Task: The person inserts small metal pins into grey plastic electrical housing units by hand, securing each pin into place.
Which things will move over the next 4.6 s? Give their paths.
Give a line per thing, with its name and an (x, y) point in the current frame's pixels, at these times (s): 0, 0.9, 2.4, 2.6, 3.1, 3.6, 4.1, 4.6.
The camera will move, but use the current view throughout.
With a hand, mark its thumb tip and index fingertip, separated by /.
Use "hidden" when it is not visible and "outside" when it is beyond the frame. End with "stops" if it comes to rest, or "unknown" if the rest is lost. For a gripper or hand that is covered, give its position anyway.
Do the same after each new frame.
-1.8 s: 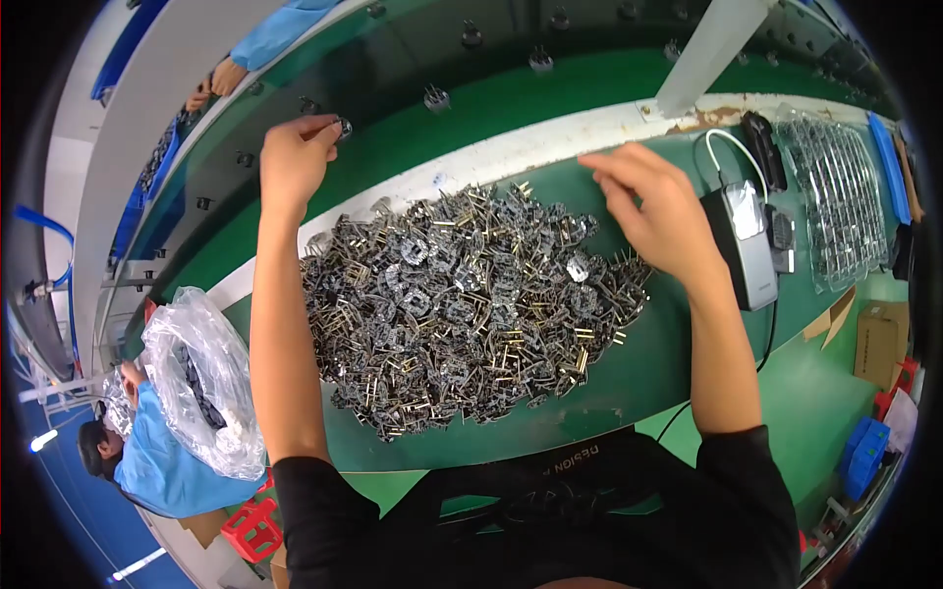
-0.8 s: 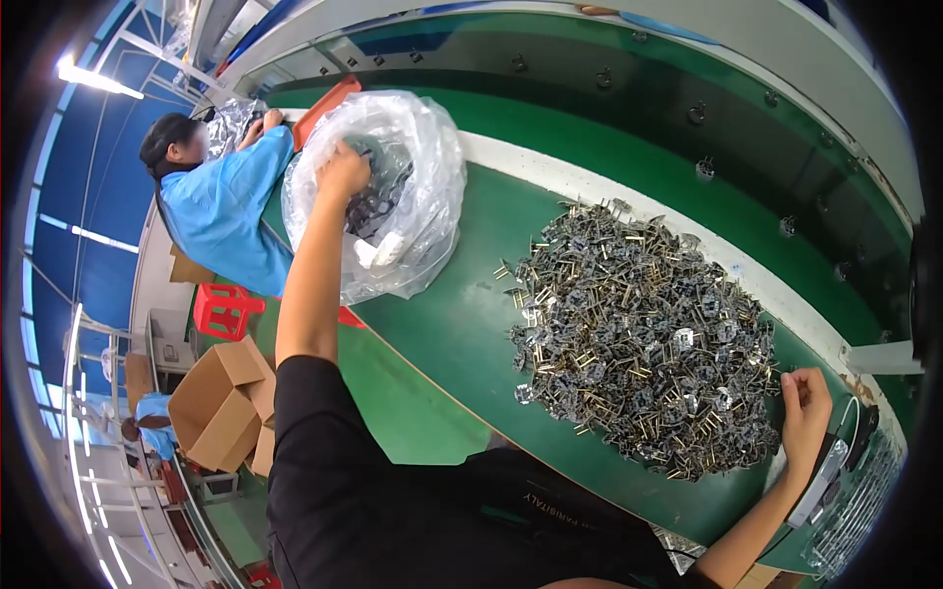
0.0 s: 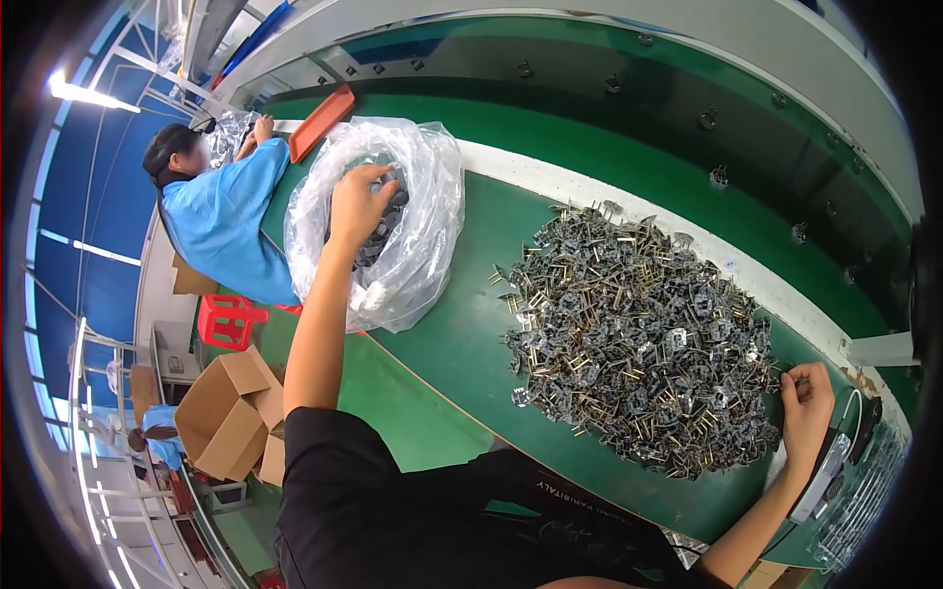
grey plastic housing: hidden (738, 375) (780, 220) stops
grey plastic housing: hidden (659, 358) (636, 166) (649, 193) (695, 339) (696, 367) (632, 131) (704, 169)
metal pin insert: hidden hidden (766, 383) (783, 386) (781, 397) (763, 386) hidden hidden
left hand: (392, 185)/(387, 168) (708, 384)/(736, 348) (678, 168)/(687, 159) (701, 222)/(706, 206) (741, 381)/(767, 330) (746, 401)/(770, 359) (663, 137)/(657, 134) (375, 154)/(373, 152)
right hand: (789, 376)/(795, 380) (754, 406)/(770, 396) (773, 396)/(775, 387) (785, 394)/(790, 383) (779, 397)/(795, 385) (769, 390)/(783, 390) (781, 381)/(787, 364) (794, 374)/(793, 356)

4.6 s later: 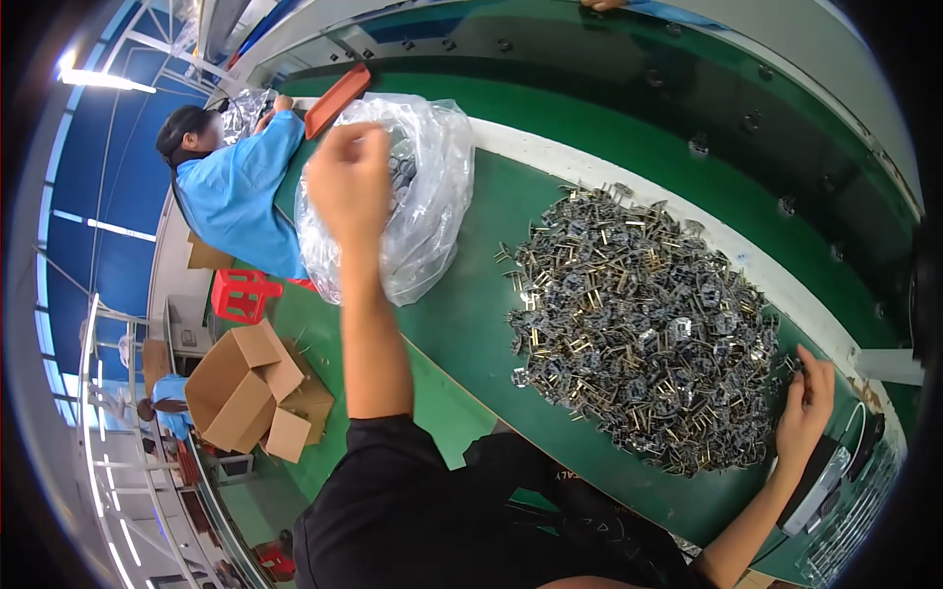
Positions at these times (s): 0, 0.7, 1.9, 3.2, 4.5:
grey plastic housing: hidden (412, 142) (792, 315) (780, 192) (809, 241)
left hand: (378, 131)/(377, 129) (437, 150)/(427, 132) (723, 319)/(753, 257) (681, 130)/(679, 121) (368, 155)/(343, 145)
right hand: (800, 375)/(801, 356) (798, 373)/(803, 356) (780, 380)/(787, 367) (777, 365)/(782, 346) (779, 365)/(785, 350)

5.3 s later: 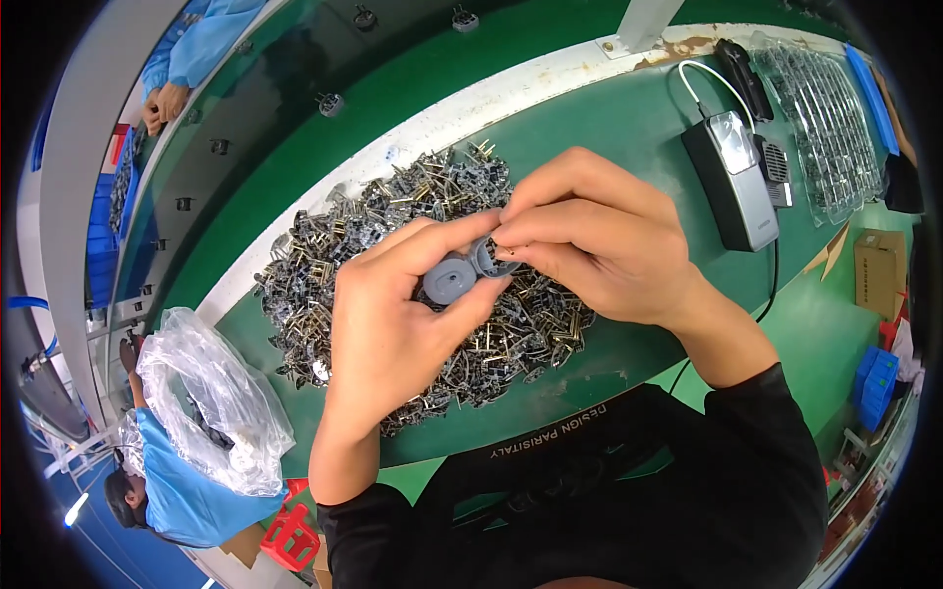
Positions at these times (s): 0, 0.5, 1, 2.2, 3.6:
grey plastic housing: (492, 256) (483, 262) (305, 129) (494, 24) (494, 24)
grey plastic housing: (449, 280) (443, 279) hidden (407, 231) (409, 217)
left hand: (488, 288)/(482, 218) (499, 284)/(495, 225) (298, 133)/(299, 129) (442, 267)/(409, 190) (408, 220)/(410, 181)
right hand: (514, 244)/(514, 231) (510, 246)/(496, 234) (548, 207)/(539, 190) (507, 244)/(507, 229) (493, 257)/(503, 234)

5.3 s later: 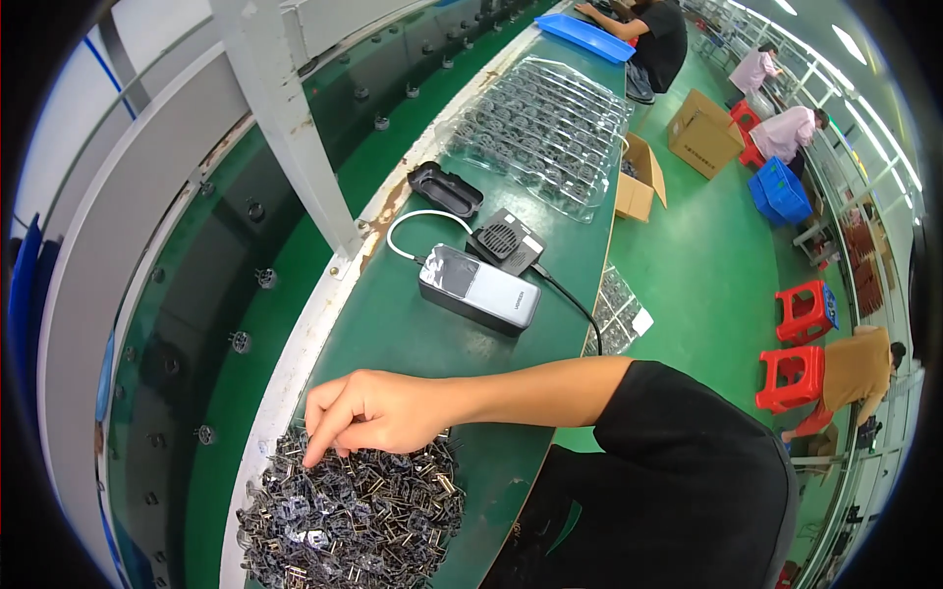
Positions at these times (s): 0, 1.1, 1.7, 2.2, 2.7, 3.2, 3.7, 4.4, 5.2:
grey plastic housing: hidden (351, 484) (187, 447) (192, 441) (200, 432) stops
grey plastic housing: hidden (392, 481) (257, 502) (182, 500) (262, 530) (367, 465) (383, 459) (227, 359) (227, 359)
metal pin insert: hidden hidden hidden hidden (335, 458) (331, 485) (335, 485) hidden hidden
left hand: outside (368, 499)/(334, 467) (185, 447)/(184, 436) (172, 486)/(173, 474) (267, 546)/(239, 508) (337, 511)/(292, 482) (352, 499)/(316, 476) (190, 492)/(189, 494) outside
right hand: (339, 447)/(309, 459) (357, 478)/(340, 473) (391, 365)/(372, 363) (372, 405)/(368, 404) (342, 452)/(320, 452) (341, 487)/(325, 472) (343, 482)/(325, 471) (435, 369)/(401, 365) (412, 320)/(381, 329)

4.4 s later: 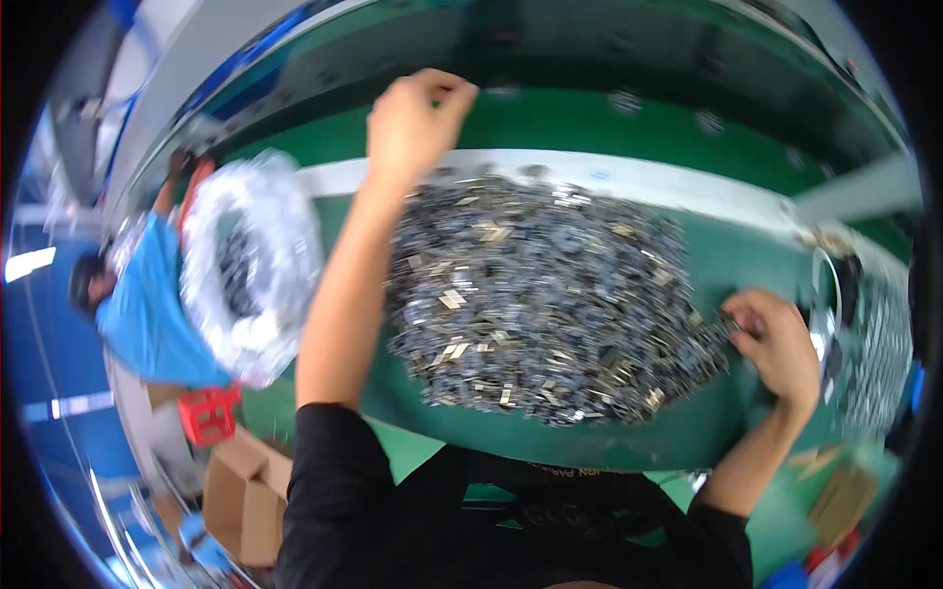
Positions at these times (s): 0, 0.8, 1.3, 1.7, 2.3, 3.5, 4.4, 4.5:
grey plastic housing: hidden hidden hidden (226, 223) (713, 299) (710, 308) (665, 116) (665, 116)
grey plastic housing: hidden hidden hidden (201, 259) (653, 303) (662, 300) (556, 115) (545, 102)
metal pin insert: hidden hidden hidden (717, 283) (693, 293) (666, 305) hidden hidden
left hand: (464, 93)/(450, 92) (266, 233)/(257, 225) (267, 222)/(256, 222) (252, 244)/(227, 221) (654, 325)/(685, 266) (654, 326)/(677, 283) (508, 77)/(508, 78) (491, 78)/(495, 77)
right hand: (736, 342)/(735, 308) (770, 305)/(761, 278) (747, 303)/(742, 277) (734, 306)/(737, 291) (701, 319)/(718, 313) (679, 314)/(695, 306) (718, 288)/(719, 282) (723, 287)/(722, 279)

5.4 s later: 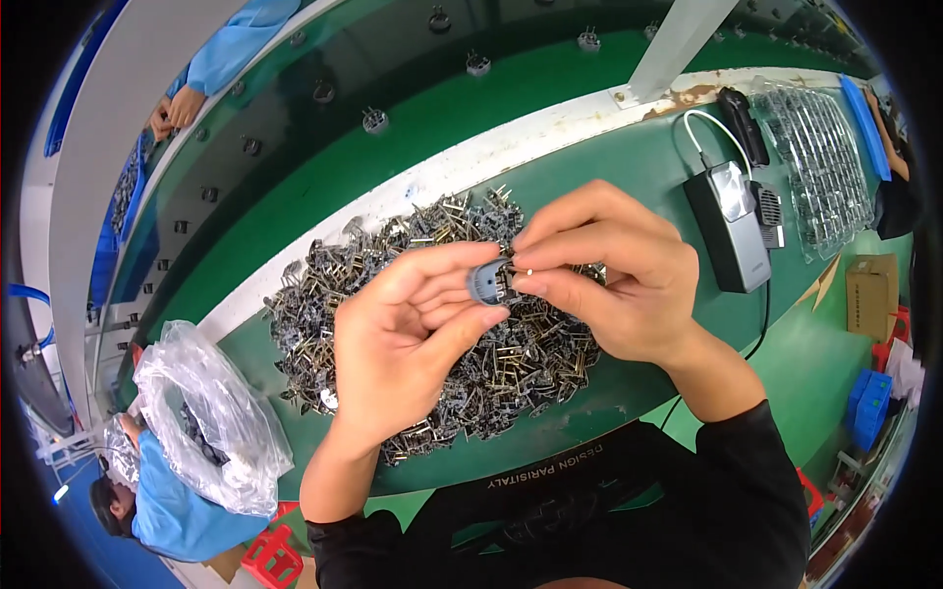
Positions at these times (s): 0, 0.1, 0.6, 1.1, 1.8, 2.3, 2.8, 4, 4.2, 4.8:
grey plastic housing: (488, 281) (497, 289) (497, 283) (300, 160) (384, 114) stops
grey plastic housing: hidden hidden hidden hidden hidden hidden (179, 390) (360, 185) (318, 148) (329, 151)
grey plastic housing: hidden hidden hidden hidden hidden hidden (199, 410) (319, 199) (314, 192) (302, 178)
metal pin insert: hidden hidden hidden hidden hidden hidden (621, 186) (366, 180) (318, 145) (327, 148)
left hand: (492, 318)/(484, 245) (505, 320)/(499, 246) (518, 312)/(517, 240) (296, 161)/(297, 153) (175, 414)/(177, 413) (205, 390)/(200, 384) (159, 381)/(177, 351) (360, 198)/(359, 172) (318, 150)/(319, 141) (285, 167)/(304, 155)
right hand: (525, 279)/(524, 254) (522, 280)/(524, 258) (533, 271)/(533, 252) (619, 231)/(599, 211) (615, 198)/(619, 203) (629, 198)/(621, 195) (633, 192)/(613, 187) (596, 224)/(571, 211) (615, 239)/(600, 225) (633, 245)/(615, 221)

